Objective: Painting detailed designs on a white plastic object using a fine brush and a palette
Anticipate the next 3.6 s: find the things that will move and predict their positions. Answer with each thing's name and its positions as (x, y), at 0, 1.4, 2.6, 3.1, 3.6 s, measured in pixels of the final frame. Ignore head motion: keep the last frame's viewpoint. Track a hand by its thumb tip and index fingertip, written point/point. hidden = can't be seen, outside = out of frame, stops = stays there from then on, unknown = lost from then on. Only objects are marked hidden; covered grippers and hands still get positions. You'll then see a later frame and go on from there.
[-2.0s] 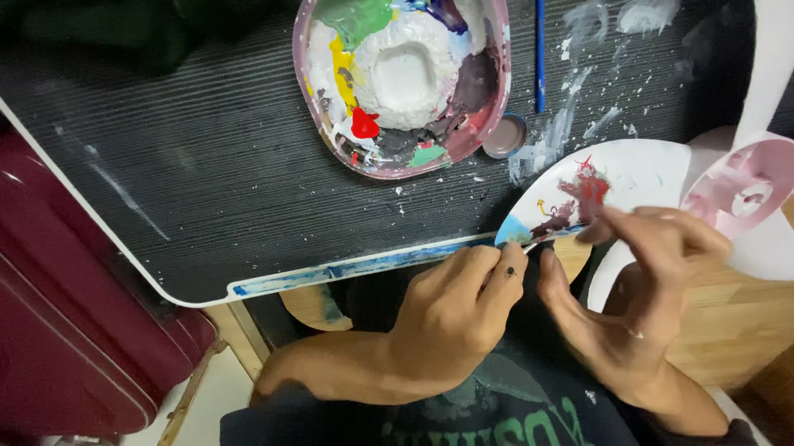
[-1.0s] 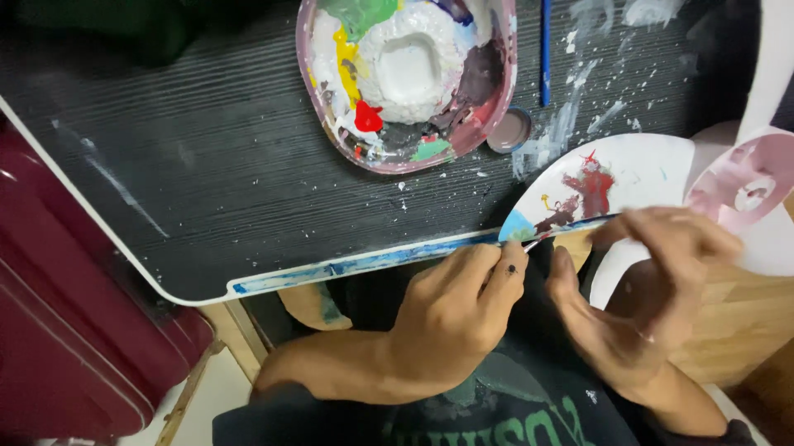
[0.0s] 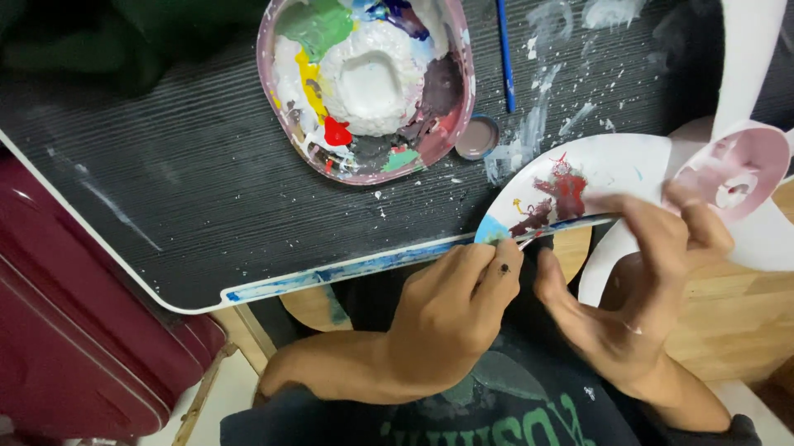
thin fine-tipped paint stick: (527, 242) (513, 226) stops
left hand: (512, 253)/(512, 248) (495, 233)/(496, 231) stops
right hand: (552, 244)/(605, 207) (561, 255)/(645, 215) (546, 215)/(584, 198) (541, 221)/(588, 185) (564, 235)/(606, 153)

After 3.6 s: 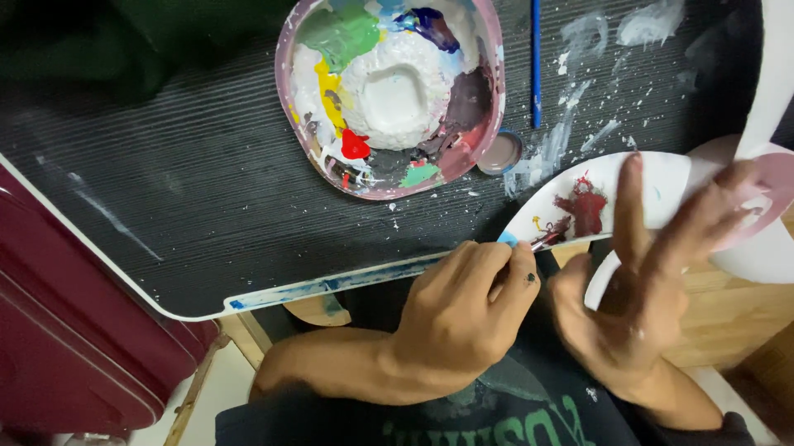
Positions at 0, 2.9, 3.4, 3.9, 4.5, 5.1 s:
thin fine-tipped paint stick: (541, 243) (213, 230) (210, 234) (200, 237) hidden hidden
left hand: (523, 257)/(522, 251) (214, 233)/(211, 240) (213, 236)/(212, 243) (204, 242)/(206, 249) (200, 253)/(198, 254) (191, 261)/(196, 256)

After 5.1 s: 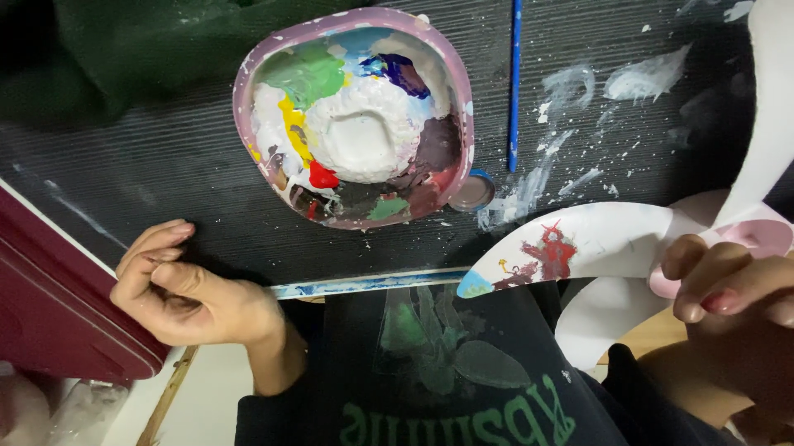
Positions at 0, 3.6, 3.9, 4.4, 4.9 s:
thin fine-tipped paint stick: hidden hidden (542, 413) (520, 372) (579, 369)
left hand: (149, 273)/(160, 260) (225, 400)/(220, 406) (486, 431)/(512, 391) (477, 374)/(491, 356) (537, 374)/(559, 353)
right hand: (757, 428)/(773, 320) (719, 365)/(709, 293) (590, 377)/(548, 309) (628, 445)/(607, 389) outside/(571, 401)

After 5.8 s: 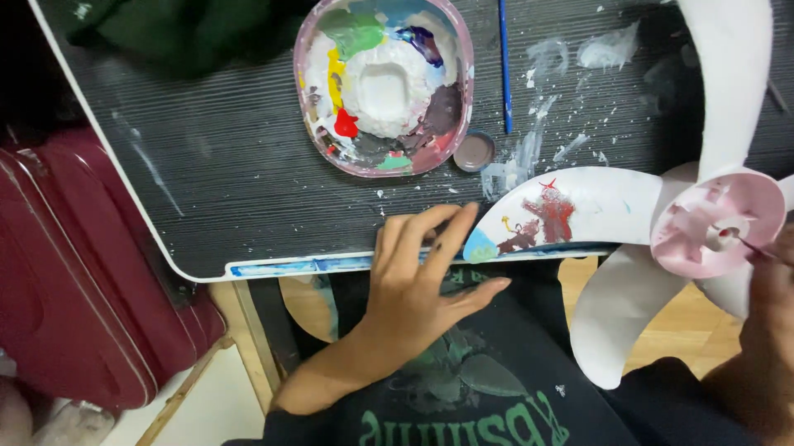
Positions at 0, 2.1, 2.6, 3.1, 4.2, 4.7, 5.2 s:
thin fine-tipped paint stick: (759, 250) hidden (645, 306) (507, 290) (510, 282) stops
white plastic fan propeller with pink hub: (717, 225) (621, 293) (610, 272) (595, 243) (561, 222) (563, 223) (555, 221)
left hand: (507, 272)/(473, 208) (495, 284)/(474, 242) (491, 269)/(471, 223) (480, 264)/(467, 223) (472, 257)/(457, 217) (475, 262)/(459, 219) (469, 259)/(458, 218)
right hand: (744, 249)/(745, 238) (671, 277)/(636, 283) (654, 325)/(664, 314) (509, 302)/(519, 287) (512, 281)/(519, 279) stops

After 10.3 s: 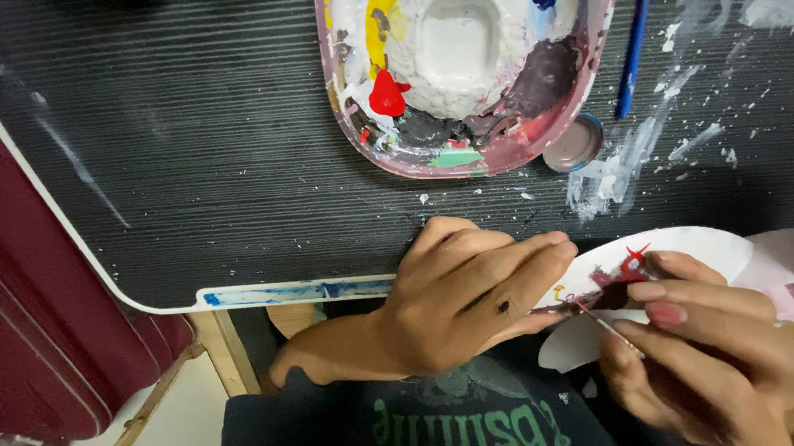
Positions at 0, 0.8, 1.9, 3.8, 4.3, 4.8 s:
thin fine-tipped paint stick: (609, 328) (607, 329) (607, 328) (715, 385) (726, 372) (736, 363)
white plastic fan propeller with pink hub: (751, 273) (749, 274) (746, 272) outside outside outside
left hand: (571, 305)/(565, 252) (571, 306)/(564, 251) (570, 306)/(563, 251) (574, 317)/(563, 256) (585, 320)/(570, 254) (587, 318)/(571, 251)
right hand: (610, 337)/(627, 329) (614, 338)/(626, 331) (611, 337)/(624, 328) (788, 378)/(764, 374) (757, 404)/(731, 369) (757, 378)/(745, 363)

